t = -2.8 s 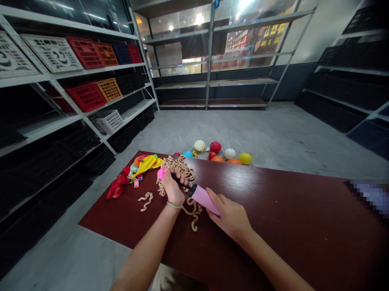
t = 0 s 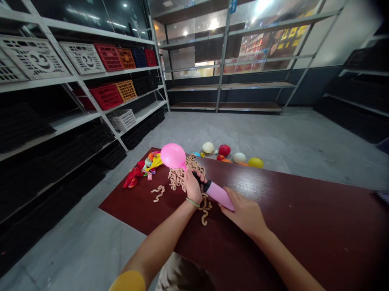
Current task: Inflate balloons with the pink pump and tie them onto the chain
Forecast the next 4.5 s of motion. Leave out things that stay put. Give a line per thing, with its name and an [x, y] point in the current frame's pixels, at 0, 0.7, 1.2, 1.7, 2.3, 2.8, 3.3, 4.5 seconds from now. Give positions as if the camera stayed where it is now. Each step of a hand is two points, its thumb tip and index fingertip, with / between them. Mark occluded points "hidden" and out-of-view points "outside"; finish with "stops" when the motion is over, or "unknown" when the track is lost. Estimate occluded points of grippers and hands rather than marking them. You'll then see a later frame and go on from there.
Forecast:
pink balloon: hidden [170, 153] [148, 160] [166, 151] [167, 151] [150, 156] stops
pink hand pump with black nozzle: [216, 192] [215, 192] [219, 187] [223, 182] [219, 186] [225, 186] [223, 185] [221, 187]
right hand: [224, 202]/[224, 188] [222, 201]/[223, 188] [232, 196]/[231, 183] [235, 194]/[234, 181] [230, 197]/[230, 184] [240, 194]/[238, 182] [238, 193]/[237, 182] [235, 196]/[234, 185]

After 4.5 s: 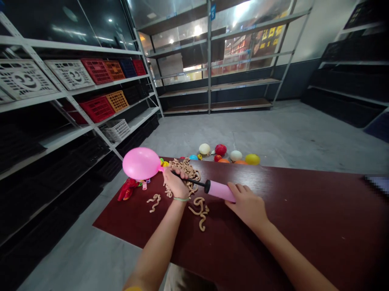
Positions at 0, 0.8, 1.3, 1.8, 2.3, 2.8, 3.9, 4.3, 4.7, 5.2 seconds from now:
pink balloon: [142, 163] [151, 161] [142, 164] [157, 152] [147, 161] [136, 164] [146, 157] [141, 167] [155, 154] [137, 168]
left hand: [171, 166]/[173, 171] [176, 166]/[178, 171] [165, 163]/[166, 167] [181, 163]/[185, 170] [176, 165]/[179, 170] [166, 162]/[169, 167] [176, 164]/[180, 170] [170, 163]/[172, 168] [180, 165]/[184, 172] [164, 163]/[168, 167]
right hand: [231, 196]/[229, 185] [226, 200]/[224, 185] [231, 198]/[228, 184] [223, 201]/[221, 186] [228, 201]/[225, 186] [231, 196]/[227, 181] [225, 198]/[223, 184] [233, 195]/[228, 181] [221, 202]/[220, 187] [235, 194]/[231, 181]

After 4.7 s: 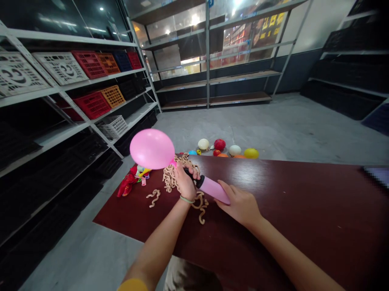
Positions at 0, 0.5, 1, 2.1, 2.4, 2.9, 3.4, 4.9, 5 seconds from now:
pink balloon: [153, 150] [135, 164] [148, 156] [129, 157] [153, 148] [138, 161] [149, 160] [151, 157] [161, 167]
pink hand pump with black nozzle: [210, 188] [219, 182] [213, 183] [216, 179] [211, 183] [218, 180] [218, 181] [210, 185] [212, 186]
left hand: [179, 160]/[183, 167] [163, 159]/[166, 163] [176, 159]/[182, 165] [163, 159]/[166, 165] [182, 162]/[186, 168] [168, 160]/[170, 166] [174, 160]/[178, 165] [181, 163]/[185, 167] [178, 162]/[182, 166]
right hand: [221, 196]/[220, 181] [234, 188]/[231, 175] [226, 191]/[223, 177] [233, 187]/[230, 175] [222, 192]/[221, 180] [234, 187]/[231, 174] [233, 188]/[229, 176] [222, 195]/[222, 184] [226, 194]/[224, 183]

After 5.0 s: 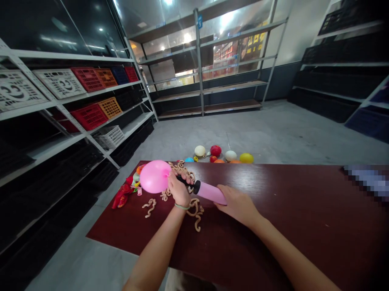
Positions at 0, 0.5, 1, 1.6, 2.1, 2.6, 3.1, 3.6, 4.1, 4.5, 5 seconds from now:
pink balloon: [156, 176] [144, 172] [124, 178] [125, 172] [142, 160] [139, 167] [125, 178] [144, 152] [138, 169] [137, 172] [137, 149]
pink hand pump with black nozzle: [207, 192] [209, 192] [212, 188] [215, 186] [204, 191] [207, 192] [213, 186] [205, 189] [208, 190] [212, 189] [212, 190]
left hand: [172, 170]/[176, 174] [178, 171]/[184, 177] [163, 170]/[167, 174] [160, 169]/[164, 173] [175, 170]/[180, 176] [171, 170]/[175, 176] [158, 170]/[159, 173] [172, 169]/[178, 175] [172, 171]/[175, 175] [164, 169]/[170, 172] [166, 162]/[172, 166]
right hand: [221, 200]/[218, 189] [219, 201]/[216, 190] [226, 195]/[223, 184] [232, 192]/[226, 180] [218, 200]/[215, 189] [221, 200]/[218, 188] [230, 192]/[225, 180] [221, 198]/[217, 185] [219, 199]/[217, 184] stops

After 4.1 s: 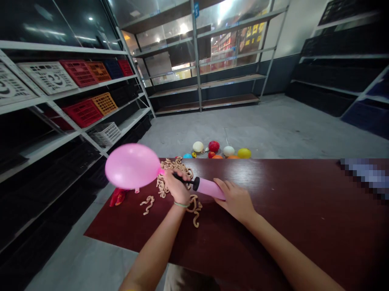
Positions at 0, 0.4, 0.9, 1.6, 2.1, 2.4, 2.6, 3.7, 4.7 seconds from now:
pink balloon: [133, 167] [132, 169] [131, 146] [206, 148] [208, 156] [204, 151] [196, 146] [201, 161] [210, 152]
left hand: [168, 168]/[172, 172] [160, 166]/[166, 169] [162, 159]/[168, 163] [189, 171]/[191, 179] [187, 175]/[188, 180] [187, 174]/[187, 180] [186, 174]/[186, 180] [188, 175]/[190, 180] [189, 174]/[191, 176]
right hand: [216, 194]/[214, 180] [219, 191]/[216, 178] [218, 193]/[215, 178] [218, 192]/[216, 177] [217, 190]/[217, 176] [219, 188]/[218, 174] [227, 182]/[227, 171] [190, 174]/[181, 169] [204, 189]/[187, 186]

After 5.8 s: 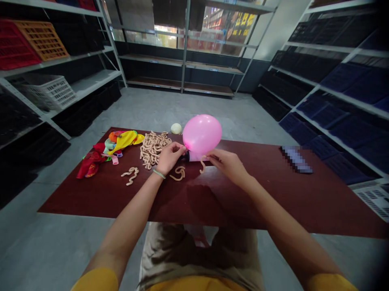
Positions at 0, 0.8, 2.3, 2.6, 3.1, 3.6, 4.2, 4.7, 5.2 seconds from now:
pink balloon: [202, 135] [211, 142] [184, 122] [178, 119] [191, 128] [193, 123] [192, 134] stops
tan squiggly tie: [202, 165] [177, 136] hidden hidden [179, 146] [185, 150] [188, 142] [189, 143] [190, 147]
left hand: [187, 147]/[185, 150] [179, 145]/[179, 144] [177, 142]/[176, 144] [178, 142]/[176, 145] [176, 140]/[174, 143] [179, 148]/[180, 146] [182, 150]/[188, 144] [190, 148]/[189, 151] [191, 149]/[189, 156]
right hand: [208, 159]/[206, 159] [185, 132]/[185, 136] [179, 154]/[184, 147] [180, 151]/[186, 144] [185, 153]/[184, 151] [188, 157]/[187, 154] [197, 141]/[192, 144] [197, 138]/[193, 140] [192, 142]/[196, 143]

